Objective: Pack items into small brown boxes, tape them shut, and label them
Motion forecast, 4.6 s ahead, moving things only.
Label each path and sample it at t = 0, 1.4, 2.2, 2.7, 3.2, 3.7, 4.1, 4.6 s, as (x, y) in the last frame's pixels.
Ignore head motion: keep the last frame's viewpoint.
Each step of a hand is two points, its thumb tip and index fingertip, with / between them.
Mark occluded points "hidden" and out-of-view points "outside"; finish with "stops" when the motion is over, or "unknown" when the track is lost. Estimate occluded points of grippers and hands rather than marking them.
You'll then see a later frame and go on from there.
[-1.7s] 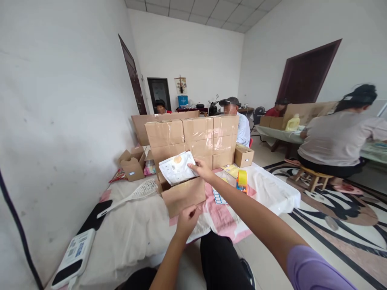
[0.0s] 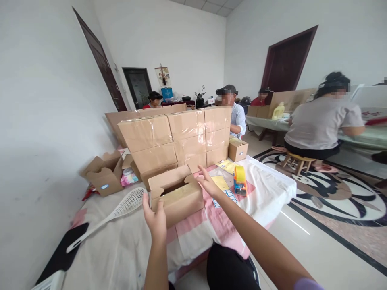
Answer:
small brown cardboard box: (175, 197) (186, 198) (182, 198) stops
tape dispenser with yellow roll: (240, 180) (236, 178) (229, 175) (236, 178) (241, 181) stops
strip of clear tape: hidden hidden hidden (214, 210) (212, 208) (208, 202) (199, 186) (185, 188)
left hand: (161, 198)/(145, 193) (209, 189)/(205, 180) (227, 197)/(228, 205) (217, 206)/(217, 216) (212, 204)/(206, 198) (210, 208)/(196, 195) (173, 194)/(164, 180) (182, 203)/(176, 192)
right hand: (195, 175)/(193, 168) (237, 172)/(234, 172) (240, 163)/(236, 172) unknown

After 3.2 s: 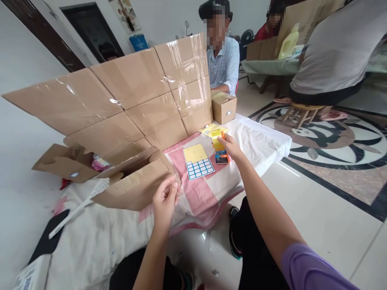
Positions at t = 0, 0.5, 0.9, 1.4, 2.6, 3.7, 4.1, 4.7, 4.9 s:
small brown cardboard box: (137, 180) (137, 180) (142, 178) (147, 179) (147, 179) (146, 180) (150, 183) (212, 117) (253, 109)
strip of clear tape: (178, 185) (163, 185) (143, 169) (134, 171) (129, 171) (135, 174) (142, 178) (214, 100) (261, 94)
left hand: (176, 183)/(173, 175) (167, 190)/(154, 176) (125, 179)/(106, 165) (142, 185)/(135, 174) (139, 187)/(133, 179) (140, 187)/(134, 178) (127, 197)/(127, 188) (145, 186)/(147, 178) (171, 187)/(172, 178)
right hand: (217, 134)/(220, 138) (166, 180)/(167, 182) (166, 159)/(170, 163) (133, 167)/(139, 169) (131, 160)/(135, 163) (147, 178)/(142, 169) (167, 198)/(164, 156) (221, 140)/(252, 104) (250, 128)/(288, 106)

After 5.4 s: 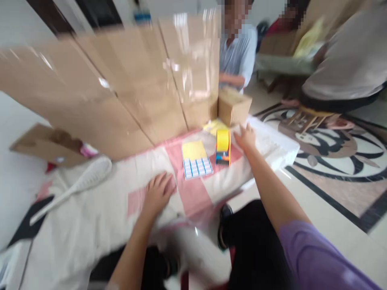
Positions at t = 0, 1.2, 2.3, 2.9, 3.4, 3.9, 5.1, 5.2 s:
tape dispenser with yellow roll: (223, 147) (223, 147) (223, 147) (210, 137) hidden hidden (240, 136) (240, 136)
left hand: (171, 186)/(172, 175) (172, 184)/(171, 175) (155, 187)/(173, 189) (159, 190)/(173, 192) (160, 187)/(173, 192) (156, 189)/(167, 196) (151, 185)/(172, 187) (137, 187)/(171, 180)
right hand: (236, 131)/(244, 121) (236, 134)/(236, 135) (143, 156)/(146, 147) (197, 142)/(203, 141) unknown

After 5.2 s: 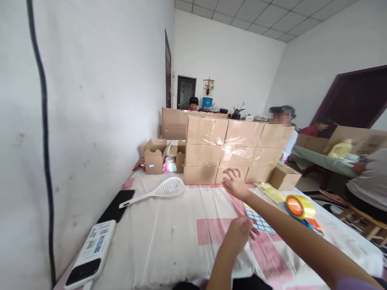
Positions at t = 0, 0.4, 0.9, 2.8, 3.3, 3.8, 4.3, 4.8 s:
small brown cardboard box: (154, 157) (154, 157) (155, 156) (209, 197) (210, 196) (208, 196) (202, 200) (202, 198)
left hand: (252, 217)/(259, 225) (192, 198)/(206, 193) (203, 204)/(204, 199) (274, 245)/(278, 262) unknown
right hand: (223, 181)/(222, 180) (172, 157)/(172, 155) (164, 164)/(164, 158) (236, 198)/(226, 190) (235, 197)/(228, 192) (233, 199)/(226, 197) (227, 201)/(223, 199) unknown

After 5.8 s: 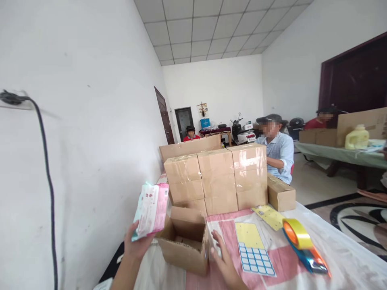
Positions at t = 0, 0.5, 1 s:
small brown cardboard box: (184, 240) (183, 232) (188, 254)
pink and blue wipes pack: (151, 210) (163, 205) (173, 222)
left hand: (137, 218)/(144, 209) (154, 212)/(158, 202) (167, 235)/(168, 212)
right hand: (213, 246)/(213, 230) (198, 239)/(198, 216) (207, 253)/(197, 259)

